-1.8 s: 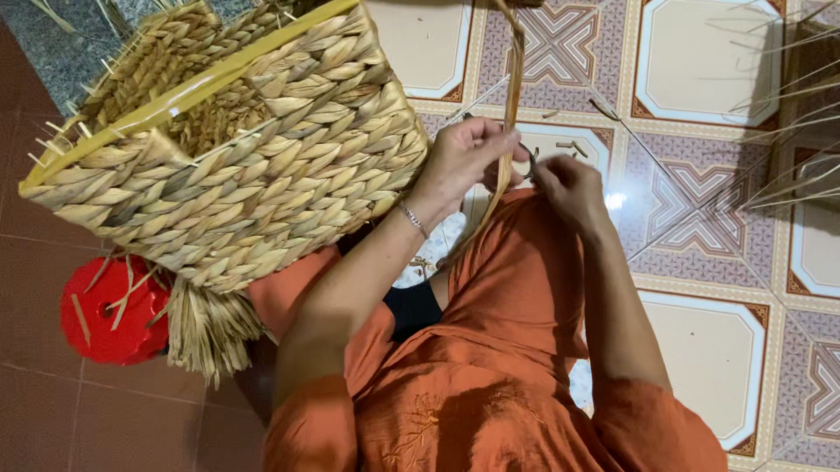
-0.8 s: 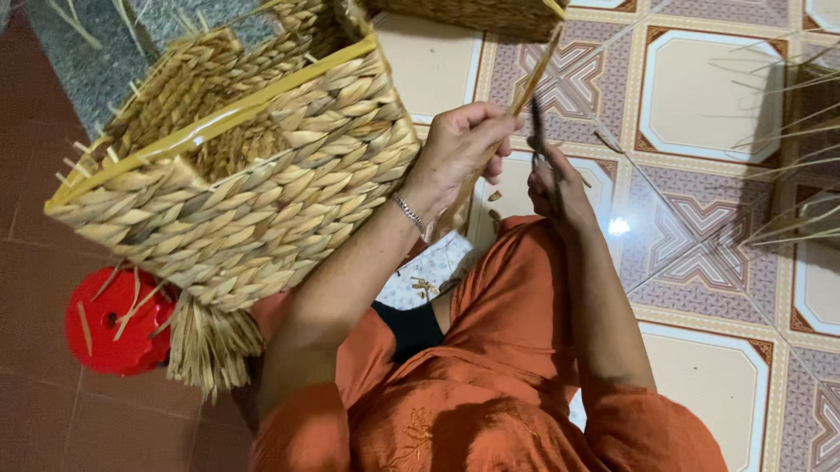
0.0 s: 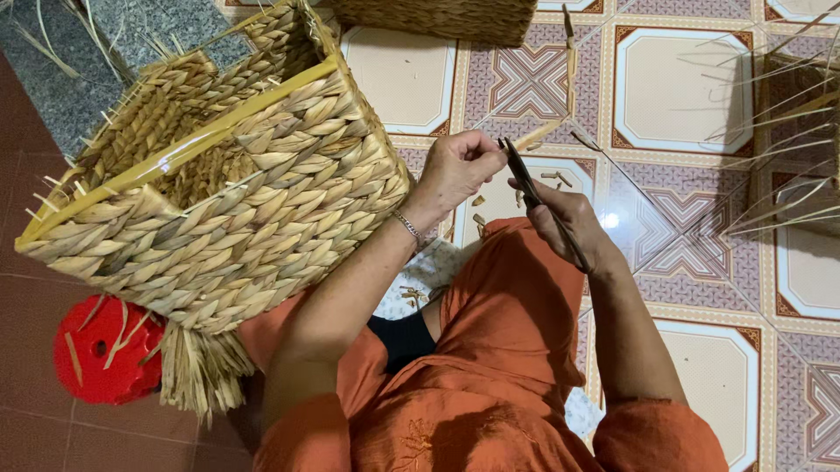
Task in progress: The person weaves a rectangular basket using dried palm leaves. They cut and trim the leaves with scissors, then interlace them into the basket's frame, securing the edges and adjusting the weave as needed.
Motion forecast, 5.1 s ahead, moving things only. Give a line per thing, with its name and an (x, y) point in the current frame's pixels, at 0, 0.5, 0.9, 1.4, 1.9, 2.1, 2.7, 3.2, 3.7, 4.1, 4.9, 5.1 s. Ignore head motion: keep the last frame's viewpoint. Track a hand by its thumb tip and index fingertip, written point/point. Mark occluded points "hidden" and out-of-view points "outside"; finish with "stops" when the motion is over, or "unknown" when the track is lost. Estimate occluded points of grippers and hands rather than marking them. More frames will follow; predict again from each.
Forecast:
black scissors: (532, 194) (542, 155) (510, 178) hidden hidden hidden (509, 178) stops
dried palm leaf strip: (496, 157) (469, 187) (476, 174) (497, 166) (513, 161) (514, 165) (513, 175) (513, 182) (506, 185) (500, 173) (518, 151) (529, 159)
split piece of dried palm leaf: hidden hidden hidden hidden hidden hidden hidden hidden hidden (531, 206) (571, 163) (590, 221)
left hand: (504, 156)/(499, 164) (501, 136)/(504, 137) (459, 93)/(473, 103) (464, 100)/(479, 96) (505, 181)/(508, 176) (506, 187)/(506, 183) (505, 194)/(504, 196) (507, 197)/(509, 193) (500, 190)/(498, 190) (493, 184)/(494, 181) (501, 191)/(506, 187) (503, 195)/(507, 191)
right hand: (531, 206)/(515, 182) (531, 170)/(539, 164) (517, 188)/(516, 169) (496, 195)/(494, 190) (521, 188)/(526, 178) (521, 190)/(523, 183) (518, 196)/(520, 196) (525, 194)/(524, 195) (515, 191)/(517, 189) (557, 202)/(553, 202) (553, 185)/(548, 176) (521, 178)/(515, 171)

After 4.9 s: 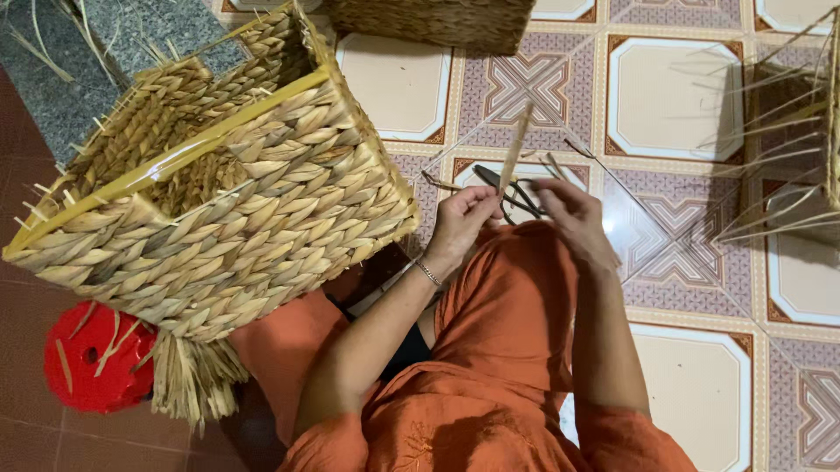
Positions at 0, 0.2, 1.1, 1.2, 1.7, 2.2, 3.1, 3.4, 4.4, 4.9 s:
rectangular woven basket with yellow rim: (220, 178) (220, 178) (220, 178) (220, 178) (260, 183) (288, 185) (265, 201) (261, 200) (258, 201) (256, 207)
dried palm leaf strip: (511, 164) (522, 171) (461, 236) (434, 242) (426, 212) (445, 232) (342, 160) (339, 159) (340, 165) (344, 173)
split piece of dried palm leaf: (562, 177) (569, 238) stops
left hand: (495, 202)/(500, 199) (496, 207)/(501, 202) (197, 335)/(156, 328) (145, 319)/(49, 325) (228, 332)/(164, 316) (191, 252)/(151, 242) (326, 160)/(320, 158) (322, 149)/(314, 157) (326, 159)/(324, 165) (294, 139)/(324, 150)
right hand: (545, 197)/(541, 189) (514, 190)/(508, 183) (455, 194)/(450, 199) (423, 214)/(418, 215) (427, 167)/(425, 171) (434, 157)/(430, 159) (343, 172)/(328, 159) (338, 175)/(326, 168) (339, 180)/(315, 169) (338, 185)/(327, 174)

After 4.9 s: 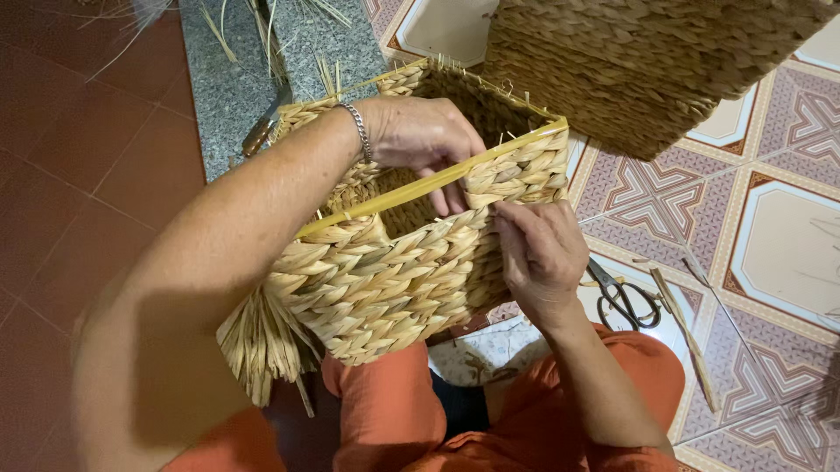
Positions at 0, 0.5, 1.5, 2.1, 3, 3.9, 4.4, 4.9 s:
rectangular woven basket with yellow rim: (417, 212) (416, 211) (409, 214) (447, 202) (494, 238) (500, 237) (495, 234) (483, 228)
dried palm leaf strip: (493, 207) (489, 210) (524, 244) (524, 244) (524, 244) (689, 349) (740, 370) (650, 337)
left hand: (473, 166)/(486, 183) (474, 198)/(497, 189) (377, 162)/(366, 174) (399, 226)/(383, 230) (500, 323)/(467, 326) (574, 294)/(582, 285) (574, 294)/(576, 291) (568, 297)/(578, 266)
right hand: (501, 216)/(502, 204) (501, 216)/(493, 204) (594, 274)/(598, 241) (623, 229)/(596, 228) (693, 352)/(673, 349) (657, 336)/(658, 330) (707, 387)/(743, 351) (631, 362)/(634, 367)

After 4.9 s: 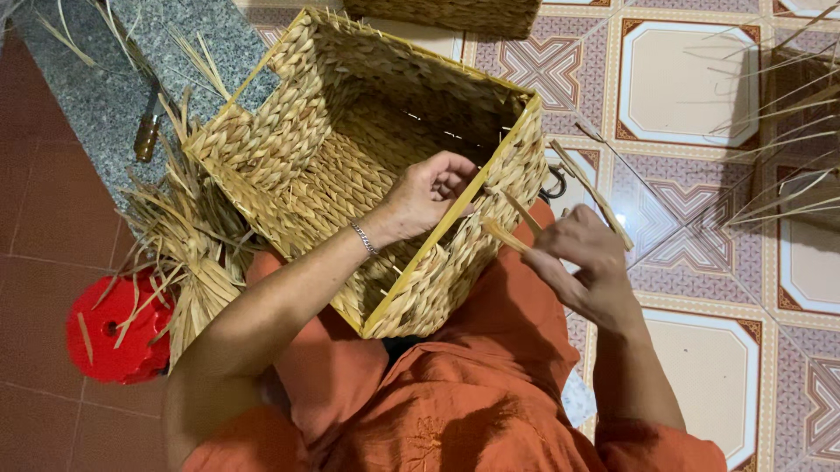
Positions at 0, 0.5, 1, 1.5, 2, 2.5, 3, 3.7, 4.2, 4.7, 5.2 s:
dried palm leaf strip: (525, 229) (479, 196) (494, 197) (499, 196) (500, 196) (504, 196) (506, 196) (506, 243) (499, 229) (497, 254) (511, 262)
left hand: (472, 209)/(474, 176) (462, 198)/(466, 187) (451, 177)/(459, 169) (458, 195)/(466, 176) (465, 199)/(470, 183) (475, 200)/(475, 192) (474, 197)/(475, 187) (461, 198)/(478, 199) (478, 231)/(476, 210) (471, 218)/(477, 206) (462, 191)/(475, 184)
right hand: (526, 255)/(532, 257) (479, 208)/(504, 222) (491, 251)/(493, 242) (492, 209)/(496, 199) (494, 210)/(498, 196) (491, 206)/(499, 197) (497, 212)/(498, 198) (535, 273)/(539, 278) (513, 243)/(508, 229) (495, 257)/(500, 266) (519, 252)/(504, 249)

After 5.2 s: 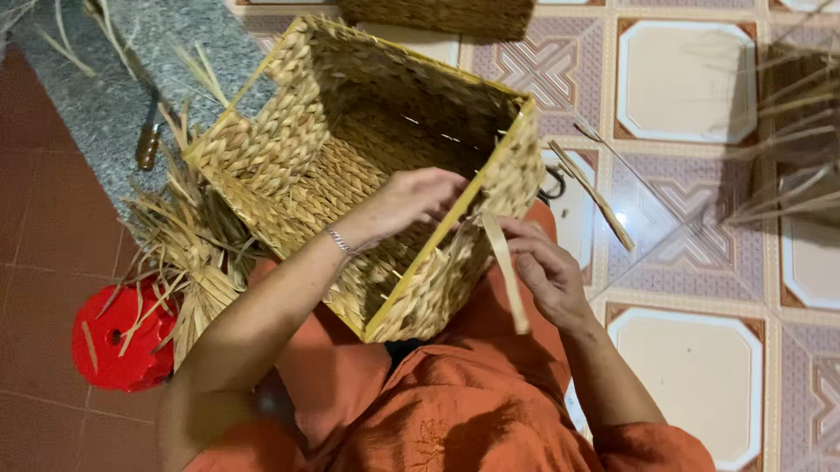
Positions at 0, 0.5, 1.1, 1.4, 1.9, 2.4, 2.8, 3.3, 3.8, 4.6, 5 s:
rectangular woven basket with yellow rim: (367, 173) (387, 183) (384, 179) (386, 179) (362, 180) (372, 180) (370, 182) (369, 186) (367, 182) stops
dried palm leaf strip: (505, 269) (496, 208) (446, 174) (449, 202) (455, 228) (439, 186) (442, 206) (440, 215) (444, 209) stops
left hand: (455, 198)/(468, 189) (487, 208)/(495, 201) (432, 157)/(403, 102) (423, 196)/(422, 164) (429, 219)/(427, 212) (423, 183)/(430, 176) (454, 224)/(454, 204) (460, 235)/(463, 217) (469, 229)/(464, 220) (465, 232)/(460, 213) (460, 231)/(459, 217)
right hand: (513, 258)/(498, 255) (502, 231)/(502, 208) (509, 236)/(509, 225) (507, 232)/(509, 221) (498, 236)/(500, 228) (481, 237)/(492, 239) (479, 237)/(491, 238) (478, 239)/(490, 237) (480, 236)/(491, 236) (479, 234)/(490, 232) (478, 228)/(488, 231)

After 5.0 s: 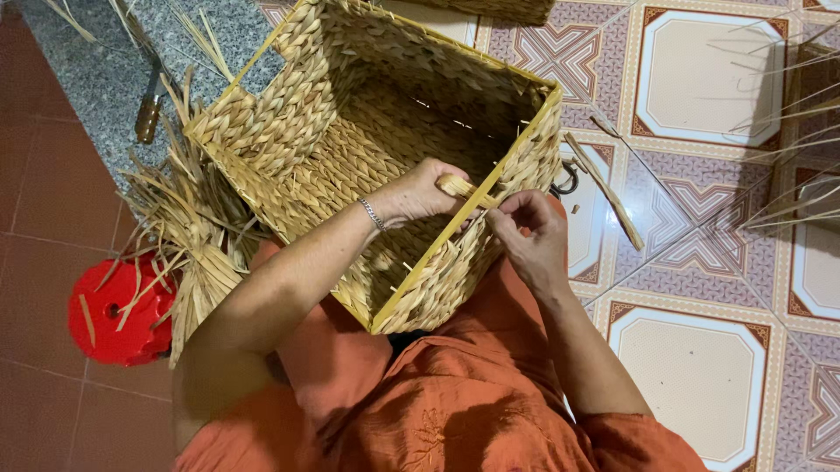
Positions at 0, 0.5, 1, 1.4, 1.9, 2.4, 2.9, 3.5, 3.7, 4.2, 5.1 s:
rectangular woven basket with yellow rim: (377, 155) (376, 153) (375, 154) (376, 152) (419, 208) (390, 149) (379, 148) stops
dried palm leaf strip: (457, 186) (459, 183) (462, 183) (461, 180) (493, 228) (523, 236) (507, 247) (485, 225) (481, 208) (442, 173) (453, 195)
left hand: (474, 214)/(473, 200) (480, 212)/(479, 199) (477, 213)/(473, 199) (481, 208)/(477, 198) (500, 244)/(505, 233) (494, 208)/(494, 197) (491, 211)/(485, 204) (488, 227)/(483, 200) (466, 189)/(472, 200) (439, 157)/(434, 135) (460, 214)/(466, 204)
right hand: (495, 212)/(504, 215) (494, 214)/(503, 214) (494, 214)/(503, 212) (494, 222)/(499, 213) (521, 268)/(525, 268) (549, 269)/(554, 272) (532, 273)/(530, 244) (506, 235)/(495, 228) (552, 204)/(523, 206) (483, 225)/(498, 219) (482, 224)/(498, 224)

